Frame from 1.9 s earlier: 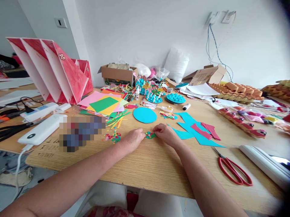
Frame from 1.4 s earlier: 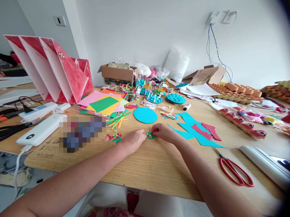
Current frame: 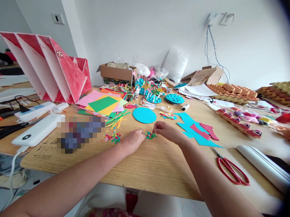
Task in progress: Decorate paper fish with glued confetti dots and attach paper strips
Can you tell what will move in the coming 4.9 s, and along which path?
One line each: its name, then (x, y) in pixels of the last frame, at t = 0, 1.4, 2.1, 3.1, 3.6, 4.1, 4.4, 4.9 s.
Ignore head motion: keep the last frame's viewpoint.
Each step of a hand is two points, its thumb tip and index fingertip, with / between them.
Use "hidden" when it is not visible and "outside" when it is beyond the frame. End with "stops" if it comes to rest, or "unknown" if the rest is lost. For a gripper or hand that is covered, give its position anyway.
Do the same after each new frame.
left hand: (141, 137)/(143, 140) (141, 137)/(143, 141) (128, 113)/(126, 113) (132, 120)/(137, 122) (130, 122)/(132, 123) (127, 130)/(126, 132) (128, 129)/(127, 132) (130, 126)/(129, 128)
right hand: (157, 131)/(155, 132) (156, 135)/(155, 136) (130, 136)/(127, 139) (141, 125)/(139, 126) (130, 139)/(127, 142) (128, 141)/(126, 143) (127, 141)/(125, 143) (122, 143)/(122, 146)

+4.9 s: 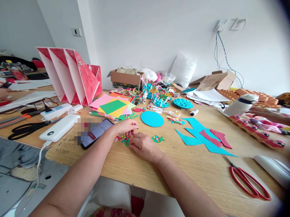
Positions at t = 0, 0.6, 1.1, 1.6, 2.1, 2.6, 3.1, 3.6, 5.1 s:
left hand: (139, 128)/(138, 130) (133, 130)/(136, 131) (129, 132)/(133, 131) (129, 131)/(130, 130) (128, 129)/(131, 129) (128, 128)/(131, 129) (128, 129)/(131, 129) (129, 129)/(132, 130) (136, 127)/(135, 134)
right hand: (131, 144)/(131, 147) (139, 138)/(135, 140) (137, 139)/(133, 141) (133, 140)/(131, 142) (131, 139)/(128, 140) (132, 137)/(129, 139) (135, 135)/(133, 136) (134, 137)/(132, 138) (137, 130)/(135, 132)

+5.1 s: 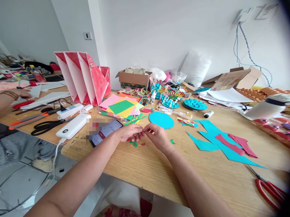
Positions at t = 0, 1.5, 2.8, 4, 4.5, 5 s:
green paper fish with confetti dots: (172, 142) (172, 142) (167, 142) stops
left hand: (145, 129)/(144, 135) (144, 131)/(142, 134) (160, 152)/(161, 145) stops
right hand: (146, 131)/(144, 133) (146, 132)/(146, 134) (174, 143)/(172, 146) (173, 143)/(173, 146) (172, 142)/(172, 145) (171, 142)/(172, 145)

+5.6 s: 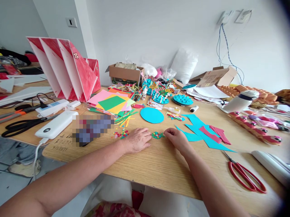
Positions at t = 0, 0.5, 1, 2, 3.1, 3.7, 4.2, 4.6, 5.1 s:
green paper fish with confetti dots: (157, 136) (156, 136) (156, 136) (156, 136) (157, 136) (157, 135) (159, 124) (158, 114) (153, 119)
left hand: (149, 146)/(151, 139) (149, 146)/(152, 140) (150, 146)/(151, 140) (150, 145)/(152, 138) (150, 145)/(153, 140) (148, 138)/(150, 139) (146, 120)/(147, 118) (155, 115)/(155, 117) (151, 122)/(152, 121)
right hand: (165, 133)/(164, 136) (163, 137)/(159, 138) (162, 137)/(158, 138) (163, 136)/(158, 136) (168, 132)/(165, 133) (165, 135)/(164, 135) (164, 124)/(164, 124) (163, 117)/(164, 115) (159, 121)/(158, 120)

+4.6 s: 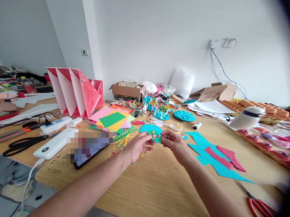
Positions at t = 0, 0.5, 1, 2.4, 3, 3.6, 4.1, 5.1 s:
green paper fish with confetti dots: (154, 136) (150, 140) (152, 142) (152, 148) (151, 147) (151, 147) (159, 140) (161, 130)
left hand: (152, 136)/(153, 137) (150, 143)/(150, 141) (152, 146)/(153, 144) (151, 146)/(150, 147) (149, 145)/(147, 146) (149, 145)/(146, 146) (147, 142)/(147, 136) (151, 155)/(159, 150)
right hand: (161, 138)/(162, 136) (157, 142)/(156, 140) (153, 147)/(154, 147) (154, 148)/(155, 148) (156, 147)/(158, 149) (157, 148)/(158, 150) (166, 143)/(166, 145) (163, 130)/(165, 132)

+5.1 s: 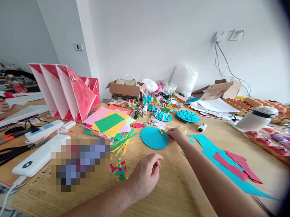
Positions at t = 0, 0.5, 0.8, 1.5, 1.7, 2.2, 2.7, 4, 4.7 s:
red paper fish: (137, 125) (137, 125) (137, 125) (136, 125) (135, 125) hidden hidden (146, 122) (151, 157)
left hand: (154, 169)/(163, 162) (159, 174)/(167, 177) (162, 184)/(167, 184) (163, 184)/(166, 183) (163, 183)/(166, 183) (163, 182)/(164, 183) (163, 183)/(164, 184) (150, 148)/(156, 154) (150, 153)/(147, 152)
right hand: (166, 133)/(167, 136) (160, 128)/(157, 127) (142, 127)/(141, 126) (137, 127)/(138, 124) (135, 125)/(137, 126) (133, 124)/(136, 125) (135, 127)/(137, 125) (150, 121)/(149, 121) (161, 158)/(159, 161)

